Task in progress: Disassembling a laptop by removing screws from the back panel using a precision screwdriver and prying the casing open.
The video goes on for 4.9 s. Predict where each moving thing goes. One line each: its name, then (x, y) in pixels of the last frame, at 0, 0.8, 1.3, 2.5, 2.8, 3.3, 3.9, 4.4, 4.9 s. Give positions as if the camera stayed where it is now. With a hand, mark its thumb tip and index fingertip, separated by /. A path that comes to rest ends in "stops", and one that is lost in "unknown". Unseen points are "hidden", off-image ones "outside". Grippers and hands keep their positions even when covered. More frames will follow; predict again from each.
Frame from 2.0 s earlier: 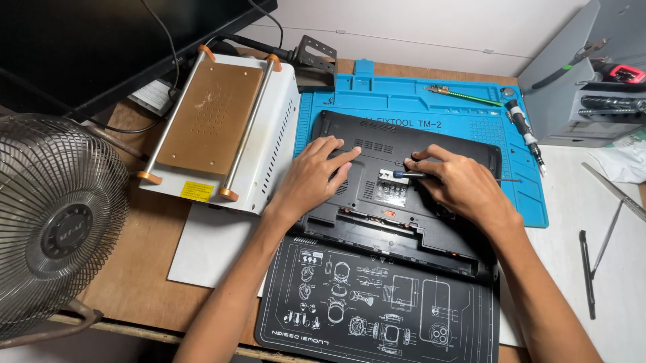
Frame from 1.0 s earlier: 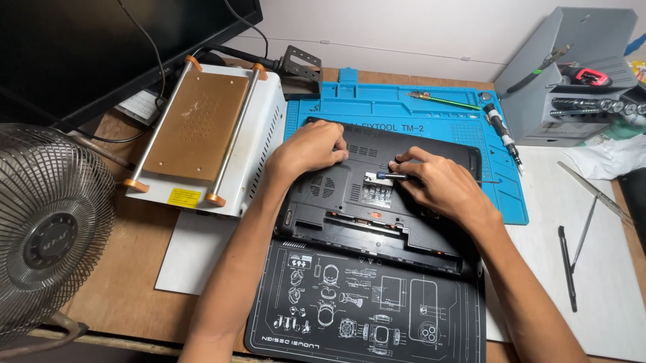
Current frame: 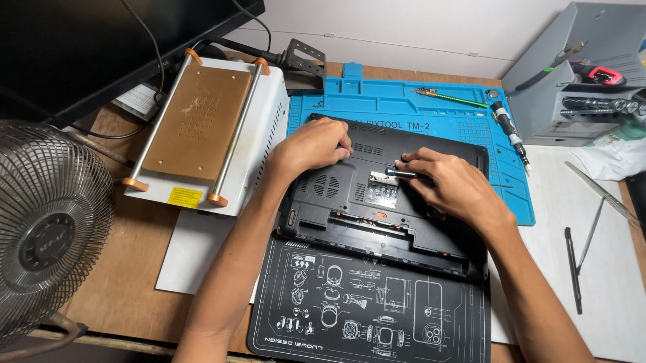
black precision screwdriver with blue cap: (414, 175) (414, 174) (414, 174) (437, 165) (456, 146) (437, 155) (482, 144) (495, 139) (519, 135)
tiny black screw: hidden hidden hidden hidden hidden hidden (408, 162) (418, 157) (430, 148)
left hand: (346, 153)/(347, 155) (347, 152)/(347, 156) (340, 144)/(341, 154) (349, 159)/(352, 165) (365, 160)/(370, 169) (363, 166)/(369, 171) (404, 172)/(397, 172) (416, 166)/(410, 167) (430, 159)/(426, 158)
right hand: (411, 181)/(403, 177) (411, 180)/(406, 178) (412, 180)/(405, 179) (420, 166)/(422, 160) (448, 151)/(444, 150) (436, 152)/(439, 146) (487, 137)/(503, 130) (502, 129)/(518, 125) (540, 123)/(564, 118)

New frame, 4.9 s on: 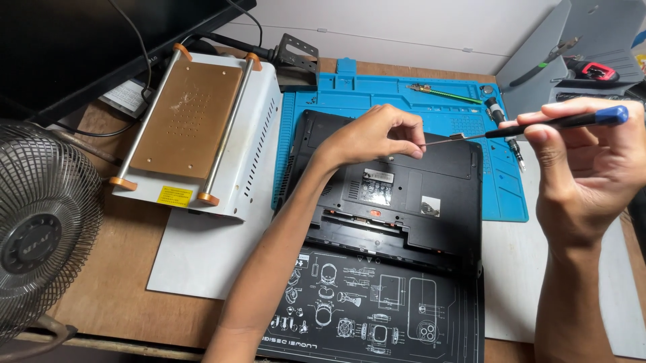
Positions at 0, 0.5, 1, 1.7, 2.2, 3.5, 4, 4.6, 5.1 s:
black precision screwdriver with blue cap: (513, 131) (524, 130) (523, 131) (525, 133) (522, 135) (499, 135) (518, 126) (547, 131) (530, 131)
tiny black screw: (424, 145) (427, 146) (426, 150) (427, 152) (427, 155) (418, 163) (443, 166) (482, 174) (476, 172)
left hand: (424, 156)/(420, 155) (424, 151)/(426, 154) (425, 154)/(426, 157) (425, 158)/(427, 161) (425, 163)/(428, 164) (381, 121)/(375, 121) (371, 127)/(360, 138) (368, 130)/(365, 133) (368, 130)/(364, 134)
right hand: (534, 119)/(558, 114) (550, 119)/(569, 111) (548, 117)/(568, 111) (548, 121)/(569, 112) (538, 125)/(564, 112) (510, 124)/(544, 109) (536, 107)/(546, 114) (553, 106)/(618, 93) (535, 109)/(592, 94)

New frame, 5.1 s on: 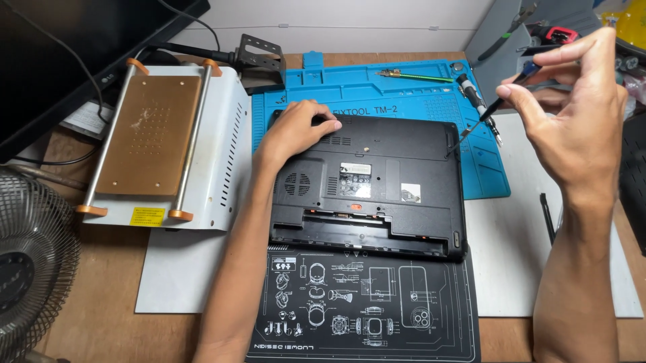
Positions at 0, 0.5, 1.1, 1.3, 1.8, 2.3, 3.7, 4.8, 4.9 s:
left hand: (339, 124)/(337, 127) (339, 124)/(336, 127) (339, 124)/(338, 128) (338, 124)/(337, 128) (339, 124)/(338, 127) (339, 124)/(338, 127) (339, 125)/(337, 128) (346, 178)/(345, 172) (344, 175)/(342, 172)
right hand: (497, 84)/(549, 62) (506, 101)/(536, 74) (520, 104)/(554, 75) (515, 101)/(557, 73) (522, 98)/(550, 72) (512, 107)/(556, 73) (509, 98)/(550, 70) (504, 102)/(545, 75) (503, 102)/(544, 75)

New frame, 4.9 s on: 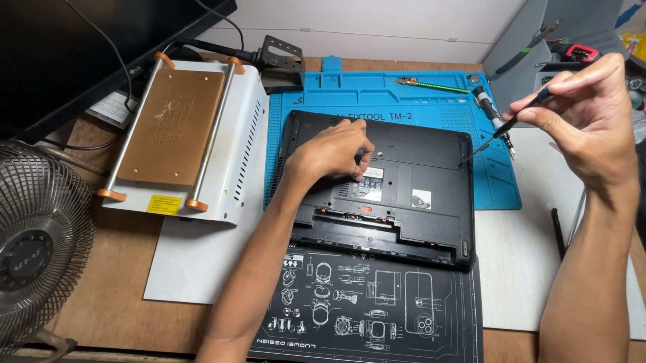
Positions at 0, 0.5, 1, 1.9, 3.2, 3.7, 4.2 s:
black precision screwdriver with blue cap: (507, 125) (506, 126) (506, 126) (503, 123) (539, 90) (517, 95) (516, 94)
left hand: (356, 178)/(355, 174) (358, 179)/(353, 176) (351, 177)/(351, 171) (376, 147)/(383, 149) (418, 128)/(412, 126) (410, 127)/(410, 127) (410, 129)/(409, 128)
right hand: (521, 114)/(564, 89) (520, 117)/(562, 89) (518, 117)/(560, 90) (515, 115)/(553, 85) (569, 72)/(607, 50) (540, 76)/(576, 63) (524, 78)/(571, 57)

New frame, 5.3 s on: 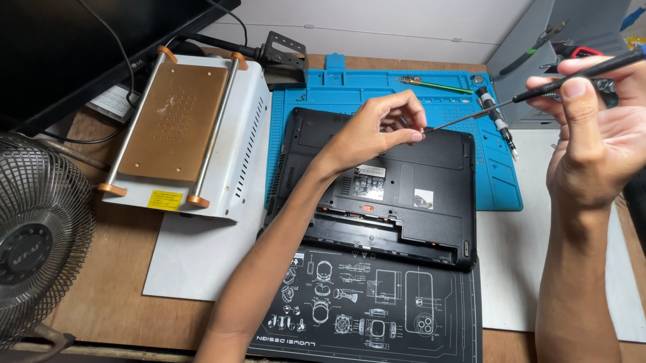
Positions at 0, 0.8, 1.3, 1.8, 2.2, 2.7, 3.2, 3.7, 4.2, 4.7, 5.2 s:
black precision screwdriver with blue cap: (535, 93) (514, 104) (417, 173) (416, 191) (417, 190) (425, 191) (420, 191) (422, 190) (419, 192) stops
tiny black screw: (426, 131) (416, 145) (388, 214) hidden hidden hidden hidden hidden hidden hidden hidden
left hand: (425, 135)/(420, 129) (428, 136)/(427, 124) (414, 116)/(417, 115) (415, 172)/(420, 174) (408, 210)/(413, 194) (416, 209)/(429, 200) (412, 200)/(431, 201) (377, 141)/(378, 144) (344, 157)/(360, 169) (348, 160)/(357, 167) (348, 162)/(353, 171)
right hand: (574, 78)/(581, 67) (536, 91)/(552, 80) (428, 176)/(445, 144) (435, 194)/(445, 179) (434, 194)/(446, 179) (432, 208)/(453, 183) (439, 194)/(447, 185) (434, 198)/(457, 173) (435, 193)/(447, 179) (435, 197)/(445, 180) (432, 199)/(441, 177)

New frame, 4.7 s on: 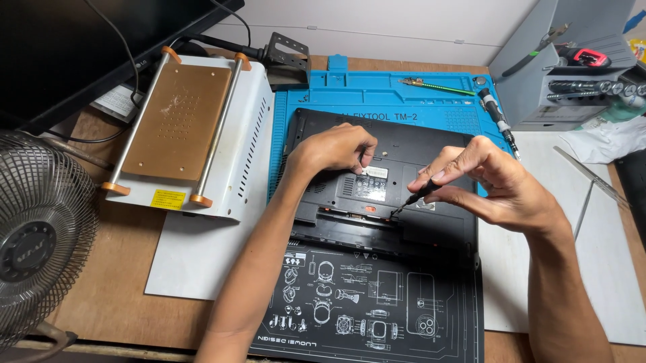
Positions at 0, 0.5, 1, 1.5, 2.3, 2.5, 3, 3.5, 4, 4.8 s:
black precision screwdriver with blue cap: (418, 195) (417, 192) (444, 172) (518, 115) (520, 114) (520, 112) (519, 112) (488, 122) (456, 133) (352, 175)
tiny black screw: hidden hidden hidden (398, 138) (403, 131) (403, 130) (409, 129) (379, 147) (363, 160) (320, 206)
left hand: (351, 161)/(360, 168) (351, 163)/(355, 172) (378, 160)/(376, 159) (400, 142)/(404, 133) (401, 137)/(403, 132) (400, 136)/(403, 130) (403, 138)/(410, 118) (355, 105)/(343, 106) (335, 113)/(334, 118) (308, 166)/(318, 145)
right hand: (438, 198)/(448, 181) (435, 200)/(445, 178) (460, 172)/(471, 151) (569, 103)/(588, 89) (580, 106)/(600, 86) (582, 102)/(602, 83) (566, 99)/(589, 87) (527, 110)/(559, 98) (489, 119)/(526, 105) (367, 175)/(384, 149)

